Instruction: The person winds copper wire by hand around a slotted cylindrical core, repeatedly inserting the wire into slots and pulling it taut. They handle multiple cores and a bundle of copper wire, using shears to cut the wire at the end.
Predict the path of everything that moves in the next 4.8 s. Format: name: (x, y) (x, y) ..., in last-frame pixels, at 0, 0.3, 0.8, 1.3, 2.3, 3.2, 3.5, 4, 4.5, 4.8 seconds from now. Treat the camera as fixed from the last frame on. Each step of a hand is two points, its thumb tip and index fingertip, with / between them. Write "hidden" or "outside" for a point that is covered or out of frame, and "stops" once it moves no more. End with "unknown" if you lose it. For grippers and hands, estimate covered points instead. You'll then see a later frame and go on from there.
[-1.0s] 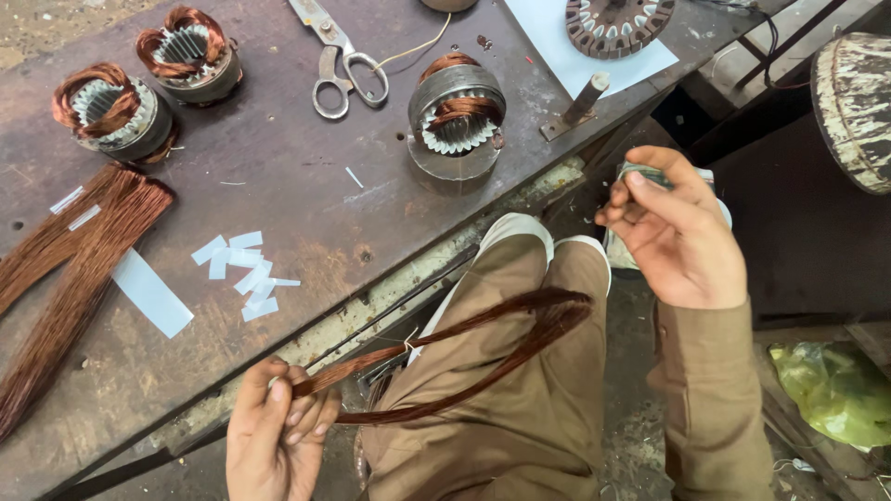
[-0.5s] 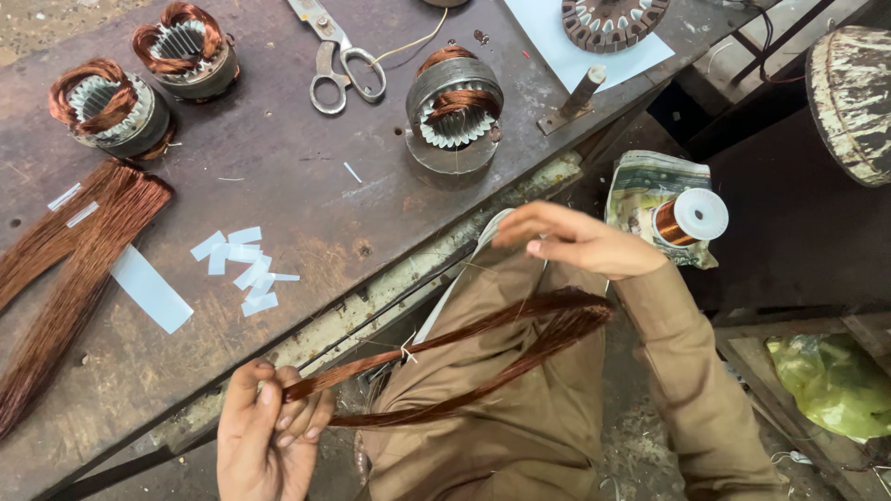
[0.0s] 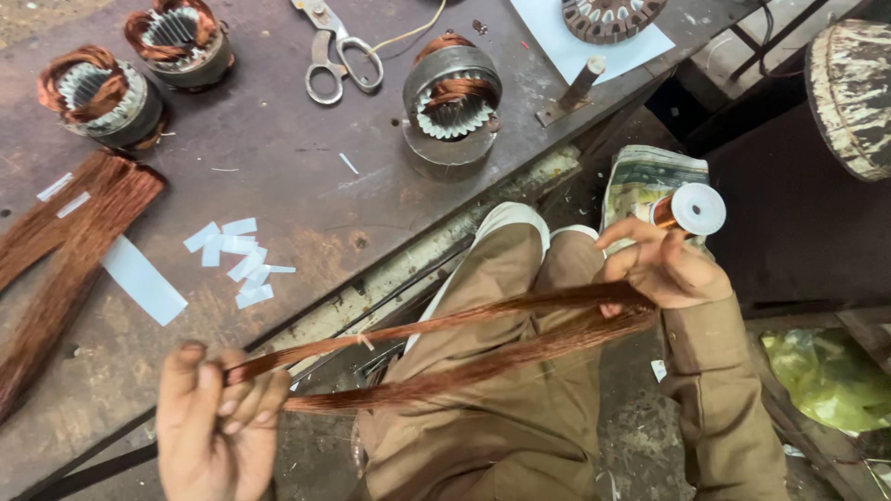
long tied loop of copper wire: (432, 324) (456, 227) (520, 120) (531, 133) (526, 138) (497, 146) (493, 149) (498, 158) (492, 172) (499, 158)
left hand: (204, 370)/(200, 358) (182, 333)/(168, 325) (203, 254)/(171, 220) (205, 262)/(180, 231) (200, 262)/(168, 233) (199, 256)/(167, 226) (205, 250)/(173, 221) (207, 251)/(179, 234) (218, 254)/(193, 234) (231, 233)/(209, 210)
right hand: (677, 233)/(597, 241) (804, 192)/(701, 182) (593, 253)/(567, 227) (466, 305)/(445, 305) (491, 410)/(496, 412) (643, 220)/(677, 203) (631, 213)/(673, 175) (635, 377)/(658, 358) (612, 201)/(651, 178) (568, 254)/(576, 231)

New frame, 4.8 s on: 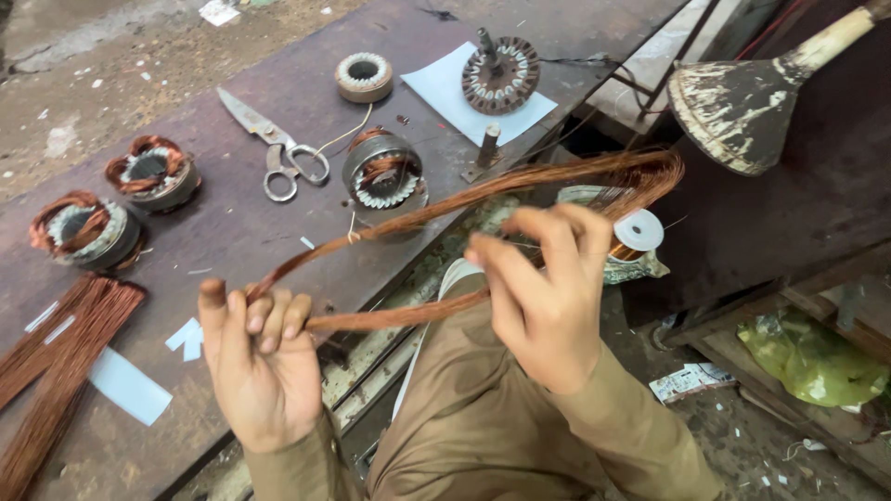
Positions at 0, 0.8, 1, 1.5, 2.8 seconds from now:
long tied loop of copper wire: (439, 209) (409, 219) (409, 227) (370, 257) (367, 174)
left hand: (230, 300)/(212, 284) (224, 250)/(212, 233) (222, 247)/(210, 230) (185, 246)/(185, 230) (226, 29)/(227, 18)
right hand: (487, 259)/(483, 239) (506, 305)/(500, 283) (467, 246)/(456, 238) (540, 328)/(510, 322) (504, 316)/(495, 300)

